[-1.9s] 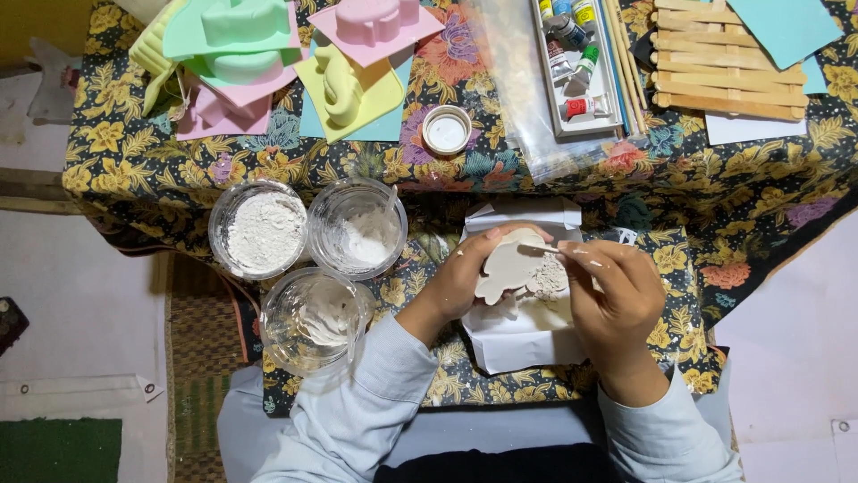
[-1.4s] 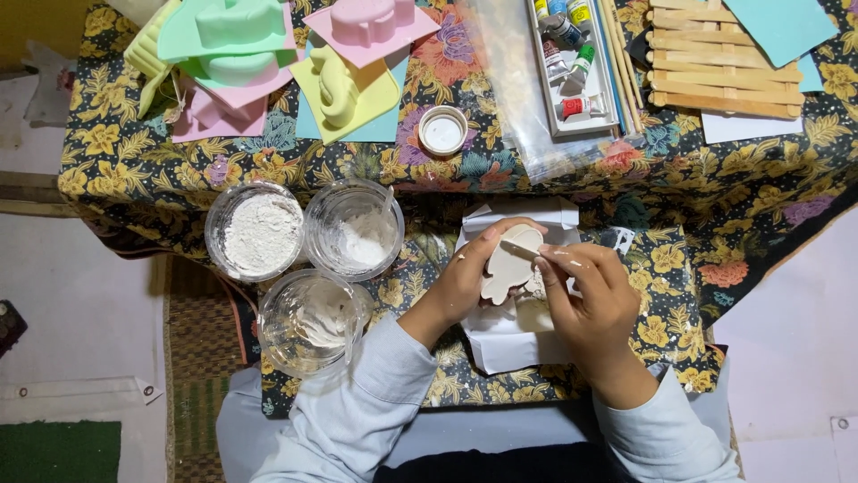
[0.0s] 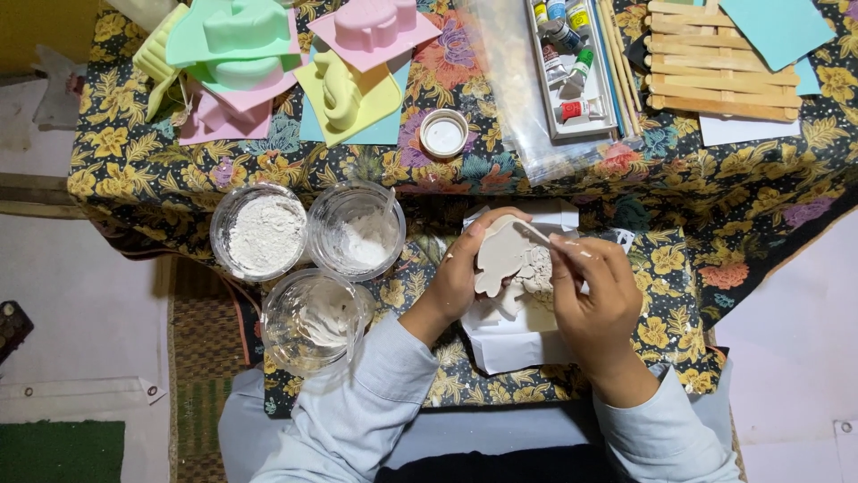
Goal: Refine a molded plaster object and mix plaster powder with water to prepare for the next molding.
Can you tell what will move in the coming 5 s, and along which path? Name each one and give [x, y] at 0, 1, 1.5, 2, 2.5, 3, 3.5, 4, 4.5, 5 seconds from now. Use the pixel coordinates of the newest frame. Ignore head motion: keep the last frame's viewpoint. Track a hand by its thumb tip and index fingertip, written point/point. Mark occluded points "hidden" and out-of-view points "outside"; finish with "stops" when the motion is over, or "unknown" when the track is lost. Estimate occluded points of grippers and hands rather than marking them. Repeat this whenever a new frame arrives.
white plaster turtle figure: [501, 254] [490, 241] [491, 240] [484, 234] [483, 230] [493, 235] [500, 236] [500, 222] [492, 221] [493, 221]
wooden craft stick: [539, 239] [525, 253] [524, 256] [520, 253] [508, 260] [515, 256] [577, 222] [534, 169] [526, 181] [518, 180]
left hand: [481, 224]/[523, 213] [471, 211]/[518, 205] [472, 210]/[519, 205] [460, 207]/[506, 197] [454, 204]/[501, 192] [468, 205]/[512, 199] [472, 202]/[526, 203] [470, 195]/[522, 177] [457, 193]/[514, 179] [461, 195]/[503, 175]
right hand: [562, 250]/[558, 242] [563, 255]/[545, 255] [558, 256]/[542, 259] [550, 260]/[536, 260] [534, 265]/[522, 267] [540, 260]/[531, 261] [607, 235]/[603, 215] [553, 177]/[551, 173] [549, 189]/[544, 188] [549, 191]/[530, 181]

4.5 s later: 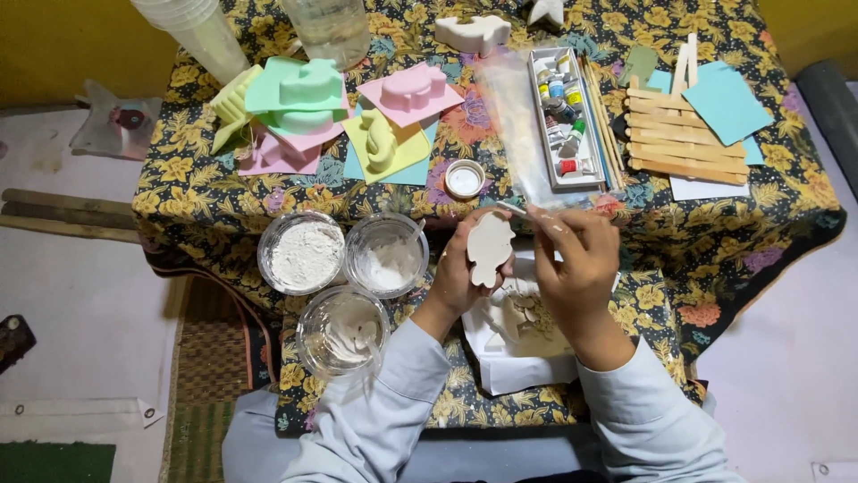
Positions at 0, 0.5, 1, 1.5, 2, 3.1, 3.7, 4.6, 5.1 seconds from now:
white plaster turtle figure: [489, 247] [490, 247] [489, 247] [502, 251] [512, 261] [484, 243] [489, 249] [481, 240] [481, 239]
wooden craft stick: [520, 212] [514, 211] [504, 213] [574, 210] [571, 267] [488, 233] [492, 236] [479, 263] [488, 268]
left hand: [460, 221]/[509, 212] [464, 223]/[500, 209] [463, 224]/[500, 210] [504, 281]/[496, 209] [533, 289]/[512, 234] [456, 213]/[502, 208] [468, 213]/[511, 214] [455, 209]/[508, 205] [453, 207]/[516, 212]
right hand: [539, 219]/[535, 218] [539, 221]/[523, 212] [526, 225]/[513, 218] [589, 225]/[571, 201] [522, 268]/[513, 244] [521, 233]/[497, 226] [527, 232]/[505, 232] [508, 255]/[490, 261] [515, 254]/[500, 262]

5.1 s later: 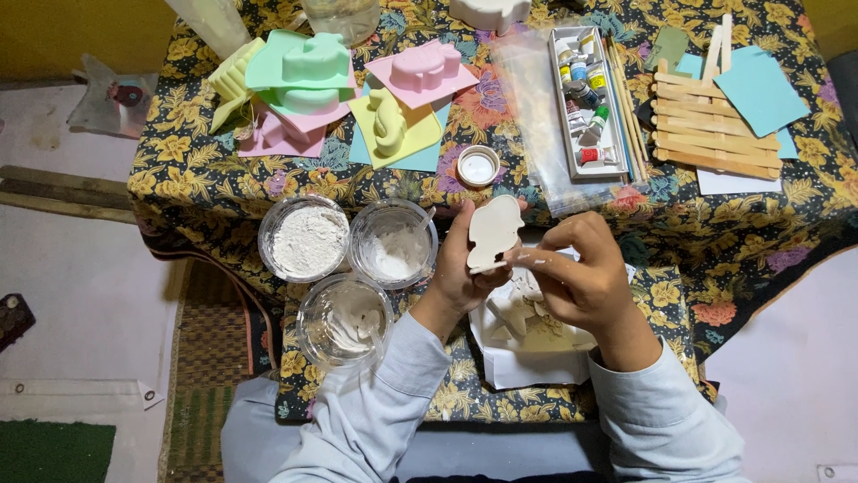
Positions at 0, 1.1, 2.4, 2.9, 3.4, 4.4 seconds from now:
white plaster turtle figure: [492, 232] [492, 232] [493, 235] [488, 236] [496, 243] [535, 263]
wooden craft stick: [500, 264] [518, 221] [533, 227] [587, 255] [559, 330] [566, 336]
left hand: [464, 199]/[529, 205] [458, 212]/[507, 194] [459, 209]/[513, 187] [451, 212]/[505, 186] [464, 217]/[520, 196] [513, 227]/[568, 231]
right hand: [528, 250]/[513, 258] [555, 219]/[534, 217] [579, 218]/[546, 224] [607, 249]/[597, 271] [586, 334]/[585, 321] [601, 332]/[606, 281]

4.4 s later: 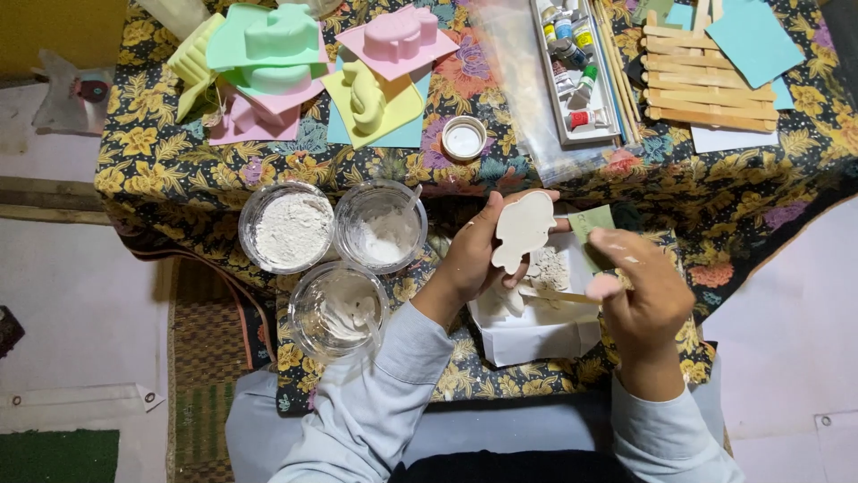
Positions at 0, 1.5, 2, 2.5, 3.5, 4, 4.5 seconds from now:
white plaster turtle figure: [523, 229] [506, 234] [507, 235] [506, 231] [511, 238] stops
small piece of sandpaper: [594, 233] [550, 193] [553, 195] [554, 194] [551, 205] [543, 214] [542, 212]
left hand: [498, 193]/[554, 195] [473, 199]/[513, 183] [480, 200]/[518, 188] [489, 199]/[525, 188] [502, 205]/[535, 196] stops
right hand: [590, 291]/[594, 242] [536, 198]/[544, 189] [535, 200]/[552, 197] [534, 197]/[552, 195] [536, 200]/[541, 200] [528, 213]/[530, 212] [535, 205]/[538, 205]

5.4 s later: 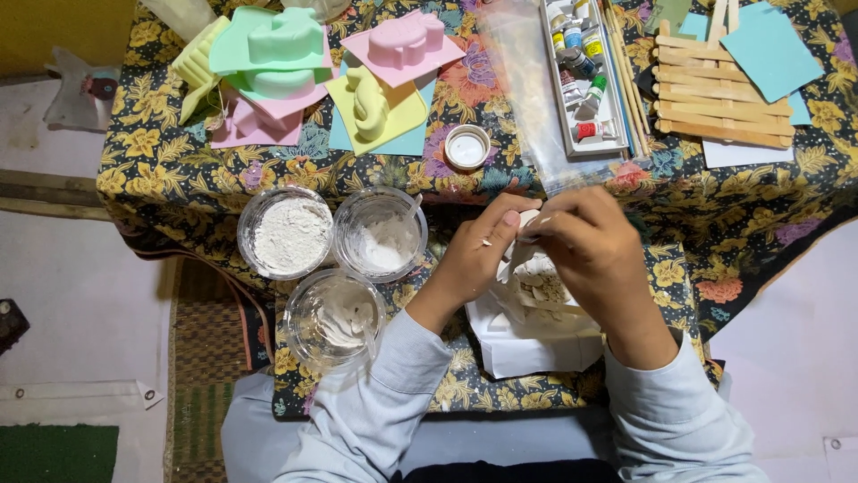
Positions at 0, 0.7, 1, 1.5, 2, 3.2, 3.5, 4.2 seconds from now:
white plaster turtle figure: [517, 244] [517, 244] [519, 243] [509, 242] [507, 232] [543, 319] [537, 307] [493, 229]
small piece of sandpaper: [534, 239] [537, 236] [551, 225] [566, 209] [562, 210] [639, 194] [636, 194] [538, 225]
left hand: [513, 211]/[538, 203] [514, 211]/[539, 203] [509, 215]/[538, 201] [489, 201]/[532, 189] [473, 201]/[515, 184] [559, 288]/[574, 304] [546, 270]/[586, 294] [451, 206]/[492, 180]
right hand: [529, 226]/[530, 228] [535, 217]/[536, 220] [545, 211]/[545, 218] [552, 212]/[561, 203] [545, 210]/[556, 206] [638, 195]/[649, 198] [627, 187]/[642, 196] [526, 226]/[551, 210]

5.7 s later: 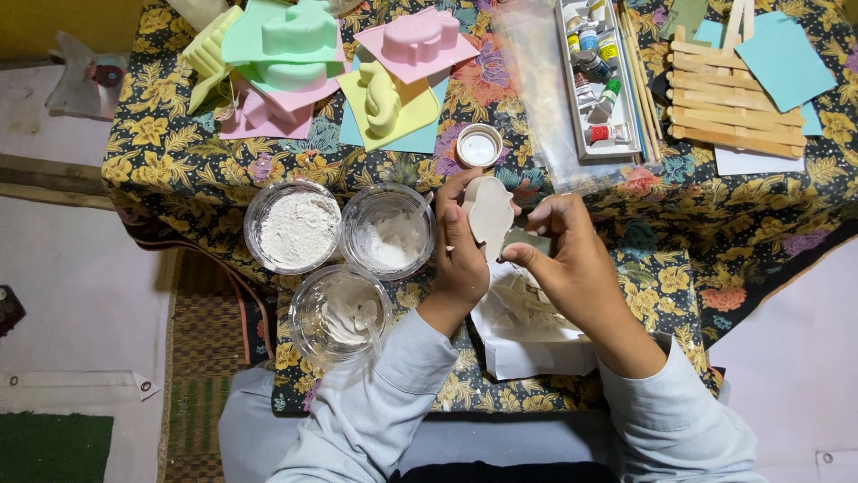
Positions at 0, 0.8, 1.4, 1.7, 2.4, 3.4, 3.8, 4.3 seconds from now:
white plaster turtle figure: [489, 216] [507, 227] [510, 226] [515, 224] [516, 227] [524, 236] [526, 238] [528, 244]
small piece of sandpaper: [527, 246] [587, 226] [552, 235] [548, 237] [546, 241] [572, 221] [578, 221] [586, 233]
left hand: [445, 205]/[472, 171] [495, 211]/[536, 187] [493, 201]/[518, 177] [497, 202]/[508, 171] [506, 205]/[513, 177] [521, 213]/[534, 193] [525, 209]/[538, 192] [526, 227]/[534, 212]
right hand: [510, 246]/[542, 214] [577, 222]/[585, 213] [547, 231]/[553, 226] [537, 240]/[557, 234] [532, 238]/[554, 240] [562, 215]/[586, 218] [563, 211]/[591, 224] [568, 231]/[595, 224]

